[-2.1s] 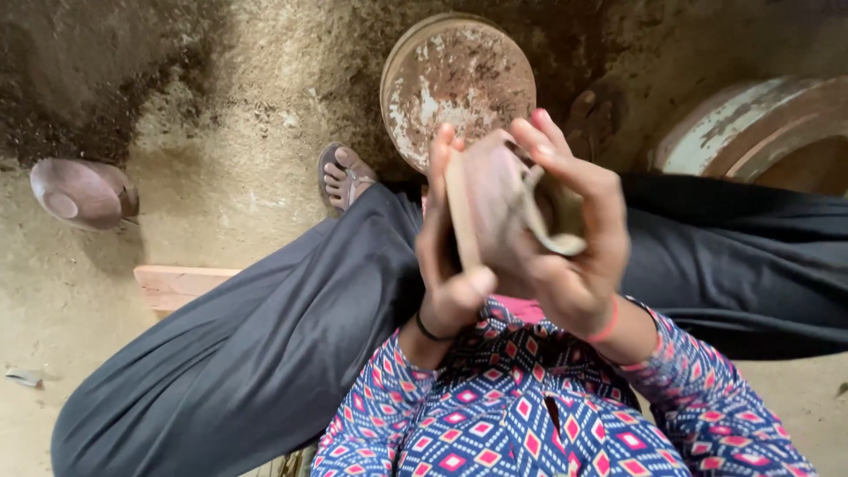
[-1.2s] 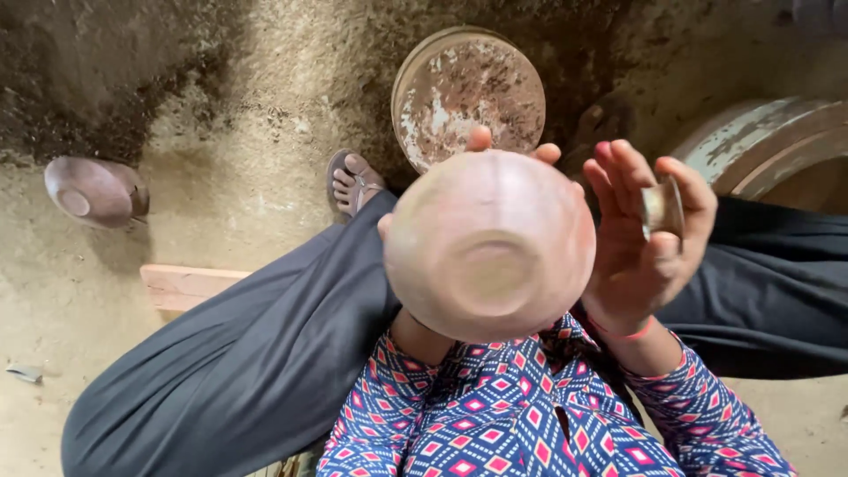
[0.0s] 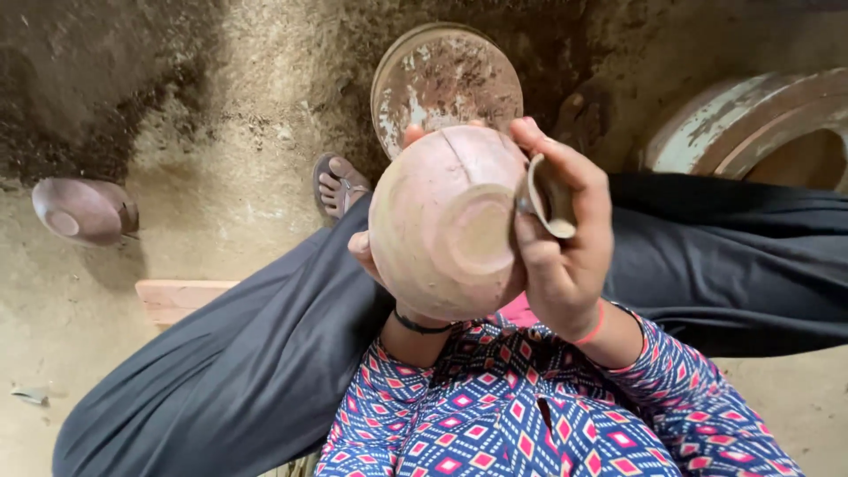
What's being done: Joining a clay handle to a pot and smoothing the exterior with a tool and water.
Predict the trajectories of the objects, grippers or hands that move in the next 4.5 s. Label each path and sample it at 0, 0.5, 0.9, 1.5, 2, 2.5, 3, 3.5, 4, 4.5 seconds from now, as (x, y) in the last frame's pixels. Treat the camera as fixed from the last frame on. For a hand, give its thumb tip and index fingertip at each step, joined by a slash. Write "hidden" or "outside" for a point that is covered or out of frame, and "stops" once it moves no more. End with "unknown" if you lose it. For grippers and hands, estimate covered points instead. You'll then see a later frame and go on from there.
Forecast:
small clay pot: (453, 223) (469, 217) (476, 204) (528, 211) (495, 212) (501, 211) (507, 210) (513, 211) (505, 205) (509, 202)
ring-shaped smoothing tool: (547, 197) (531, 141) (506, 283) (602, 138) (516, 257) (535, 257) (521, 248) (534, 239) (586, 258) (562, 247)
left hand: (392, 225)/(450, 138) (368, 216)/(436, 130) (416, 208)/(443, 142) (502, 259)/(512, 199) (469, 228)/(493, 251) (488, 225)/(500, 252) (480, 221)/(509, 247) (536, 315)/(532, 228) (533, 275)/(496, 219) (527, 280)/(519, 208)
right hand: (527, 224)/(555, 166) (528, 170)/(523, 116) (492, 275)/(520, 220) (602, 156)/(573, 121) (483, 274)/(523, 194) (494, 274)/(535, 192) (481, 264)/(522, 185) (512, 260)/(519, 189) (564, 258)/(590, 189) (525, 270)/(552, 189)

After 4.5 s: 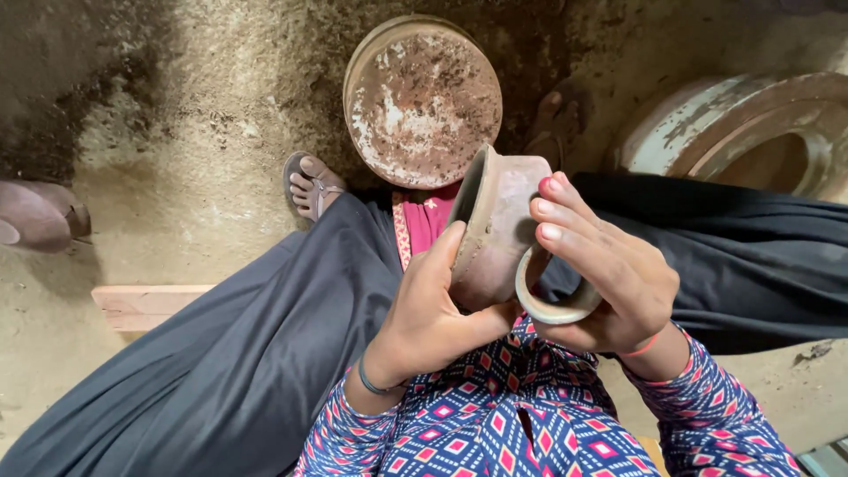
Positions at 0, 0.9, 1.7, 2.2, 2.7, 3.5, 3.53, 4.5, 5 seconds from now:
small clay pot: (500, 225) (507, 233) (520, 239) (544, 230) (504, 231) (507, 232) (507, 232) (472, 213) (469, 220)
ring-shaped smoothing tool: (558, 282) (560, 321) (565, 176) (659, 224) (535, 289) (532, 294) (532, 294) (571, 284) (511, 280)
left hand: (519, 308)/(510, 230) (473, 267)/(491, 198) (496, 336)/(497, 268) (513, 287)/(499, 283) (469, 297)/(476, 295) (487, 281)/(475, 303) (486, 279)/(476, 302) (398, 220)/(410, 254) (395, 220)/(421, 253)
right hand: (520, 303)/(547, 221) (523, 337)/(567, 275) (535, 229)/(544, 178) (608, 242)/(653, 157) (494, 315)/(545, 224) (488, 309)/(539, 224) (487, 308)/(537, 224) (533, 302)/(568, 218) (465, 291)/(516, 209)

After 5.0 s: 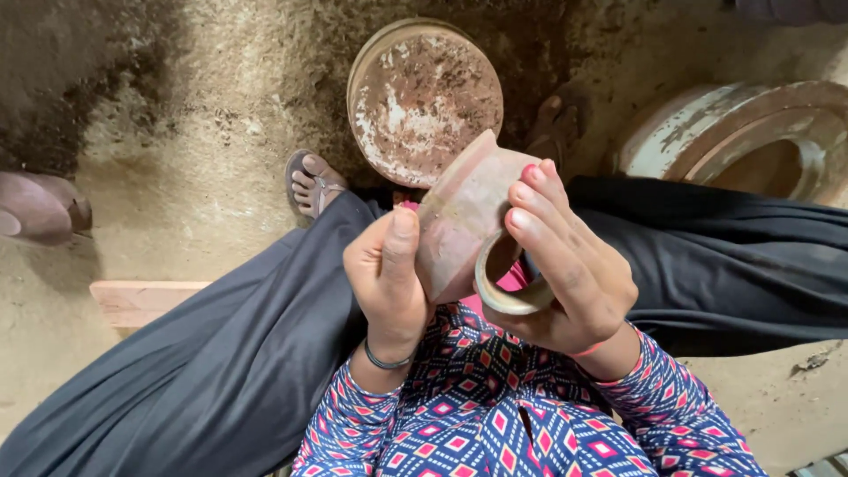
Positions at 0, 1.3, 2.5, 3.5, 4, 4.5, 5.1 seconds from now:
small clay pot: (474, 216) (464, 201) (492, 217) (463, 214) (480, 231) (496, 234) (483, 233)
ring-shaped smoothing tool: (515, 273) (503, 293) (517, 126) (548, 300) (575, 296) (565, 286) (515, 265)
left hand: (402, 214)/(426, 249) (390, 214)/(437, 184) (418, 257)/(458, 222) (350, 218)/(415, 173) (376, 244)/(434, 212) (419, 310)/(516, 261) (465, 239)/(513, 266)
right hand: (470, 284)/(522, 203) (474, 289)/(509, 234) (512, 158)/(509, 107) (505, 313)/(555, 245) (530, 295)/(592, 235) (518, 304)/(576, 228) (496, 304)/(503, 217)

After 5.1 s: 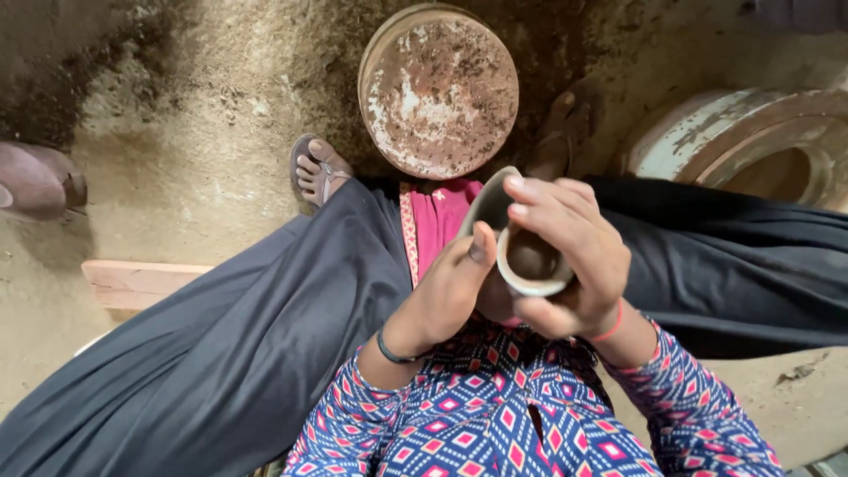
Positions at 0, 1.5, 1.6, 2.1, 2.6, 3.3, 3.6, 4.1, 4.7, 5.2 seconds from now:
small clay pot: (501, 225) (501, 234) (497, 228) (501, 222) (540, 252) (528, 225) (522, 223) (521, 221) (509, 222) (554, 249)
ring-shaped smoothing tool: (535, 258) (524, 279) (519, 279) (528, 273) (573, 164) (582, 279) (557, 285) (551, 263) (561, 266) (592, 166)
left hand: (482, 231)/(526, 261) (473, 221)/(537, 236) (470, 221)/(536, 225) (491, 240)/(545, 259) (474, 279)/(532, 292) (499, 270)/(534, 281) (524, 257)/(548, 276) (501, 237)/(524, 286) (469, 240)/(539, 225) (556, 308)/(515, 313)
right hand: (514, 298)/(525, 209) (489, 294)/(513, 220) (480, 298)/(503, 223) (490, 285)/(512, 217) (581, 173)/(539, 172) (578, 294)/(606, 190) (530, 304)/(545, 232) (524, 288)/(539, 211) (530, 284)/(548, 212) (598, 200)/(561, 153)

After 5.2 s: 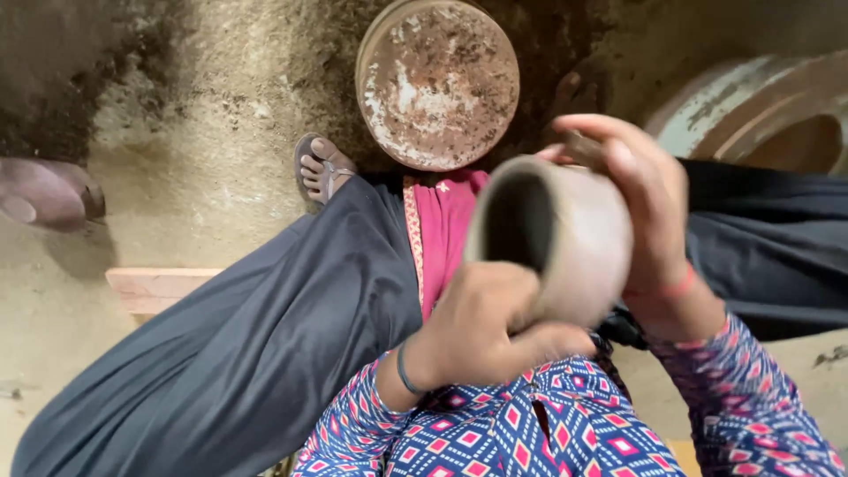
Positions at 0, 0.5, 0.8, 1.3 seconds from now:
small clay pot: (550, 238) (530, 232) (516, 218) (504, 220)
ring-shaped smoothing tool: (586, 150) (631, 269) (555, 273) (554, 266)
left hand: (554, 298)/(514, 305) (521, 292)/(544, 281) (512, 294)/(545, 255) (482, 243)/(540, 232)
right hand: (591, 185)/(555, 138) (618, 297)/(623, 182) (520, 298)/(551, 220) (528, 287)/(546, 216)

